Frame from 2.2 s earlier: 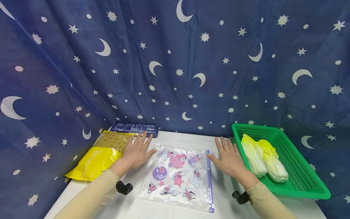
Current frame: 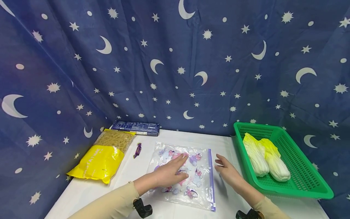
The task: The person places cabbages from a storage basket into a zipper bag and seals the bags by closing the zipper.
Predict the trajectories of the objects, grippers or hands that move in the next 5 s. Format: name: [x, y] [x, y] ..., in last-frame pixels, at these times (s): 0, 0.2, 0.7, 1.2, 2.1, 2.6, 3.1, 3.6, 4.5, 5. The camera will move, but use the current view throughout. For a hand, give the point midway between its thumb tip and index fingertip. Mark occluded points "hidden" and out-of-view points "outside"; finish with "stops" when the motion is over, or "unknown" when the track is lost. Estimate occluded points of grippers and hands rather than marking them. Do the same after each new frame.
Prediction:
clear cartoon-print zipper bag: [182, 175] [182, 175] [182, 175] [182, 175] [182, 175] [182, 174] [181, 171] [177, 171] stops
left hand: [187, 165] [191, 166] [198, 166] [200, 165] [207, 165] [207, 170] [198, 174] [197, 172] [195, 168] [192, 165]
right hand: [215, 161] [216, 162] [218, 166] [219, 166] [221, 169] [222, 169] [216, 167] [207, 159] [207, 166] [205, 165]

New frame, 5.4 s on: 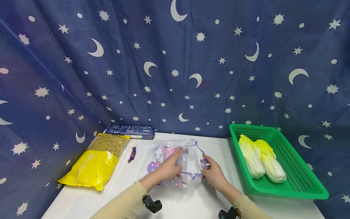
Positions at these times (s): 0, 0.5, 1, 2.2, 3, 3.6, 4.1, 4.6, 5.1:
left hand: [181, 158] [177, 151] [175, 149] [171, 150] [173, 147] [175, 149] [177, 150] [176, 150] [177, 152]
right hand: [201, 163] [203, 152] [199, 148] [199, 151] stops

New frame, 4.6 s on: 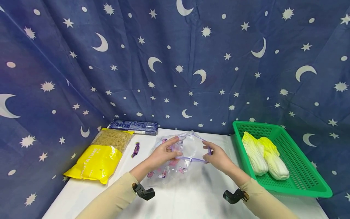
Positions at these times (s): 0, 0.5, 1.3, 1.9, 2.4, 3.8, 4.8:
left hand: [179, 146] [181, 148] [182, 151] stops
right hand: [203, 149] [201, 150] [210, 146] [254, 129] [270, 134] [273, 156] [271, 157]

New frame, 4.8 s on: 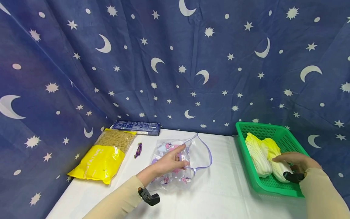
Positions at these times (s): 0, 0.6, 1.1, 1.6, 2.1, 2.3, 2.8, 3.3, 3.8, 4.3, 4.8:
napa cabbage with yellow leaves: [277, 161] [285, 152] [274, 140] [263, 126] [236, 130] [227, 135] [215, 145] [211, 148] [208, 156] [210, 154] [210, 157]
right hand: [275, 159] [284, 155] unknown

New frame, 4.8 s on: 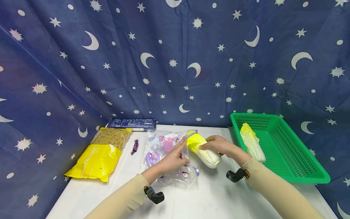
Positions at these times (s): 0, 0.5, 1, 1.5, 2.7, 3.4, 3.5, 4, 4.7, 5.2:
clear cartoon-print zipper bag: [170, 158] [172, 158] [172, 160] [172, 158] [174, 152] [175, 151] [176, 150] [176, 149] [175, 147] [172, 145]
napa cabbage with yellow leaves: [203, 150] [201, 146] [198, 149] [197, 151] [194, 148] [194, 149] [194, 149] [193, 149] [191, 148] [187, 146]
left hand: [187, 149] [189, 150] [189, 148] [185, 150] [187, 150] [187, 150] [187, 150] [187, 148] [184, 144] [179, 140]

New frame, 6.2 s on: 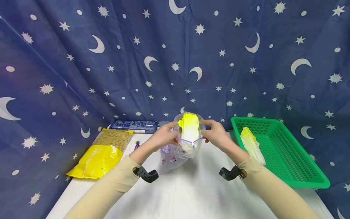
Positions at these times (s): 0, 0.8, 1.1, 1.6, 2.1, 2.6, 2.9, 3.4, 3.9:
clear cartoon-print zipper bag: [178, 146] [182, 140] [181, 140] [183, 140] [179, 139] [179, 140] [179, 140] [181, 143] [184, 141]
napa cabbage with yellow leaves: [190, 131] [191, 122] [190, 122] [190, 122] [188, 121] [188, 123] stops
left hand: [177, 128] [178, 116] [178, 116] [178, 116] [177, 113] [178, 114] [175, 115] [179, 118] [177, 115]
right hand: [202, 127] [203, 116] [203, 117] [201, 115] [200, 116] [198, 116] [197, 118] [197, 119] [199, 115]

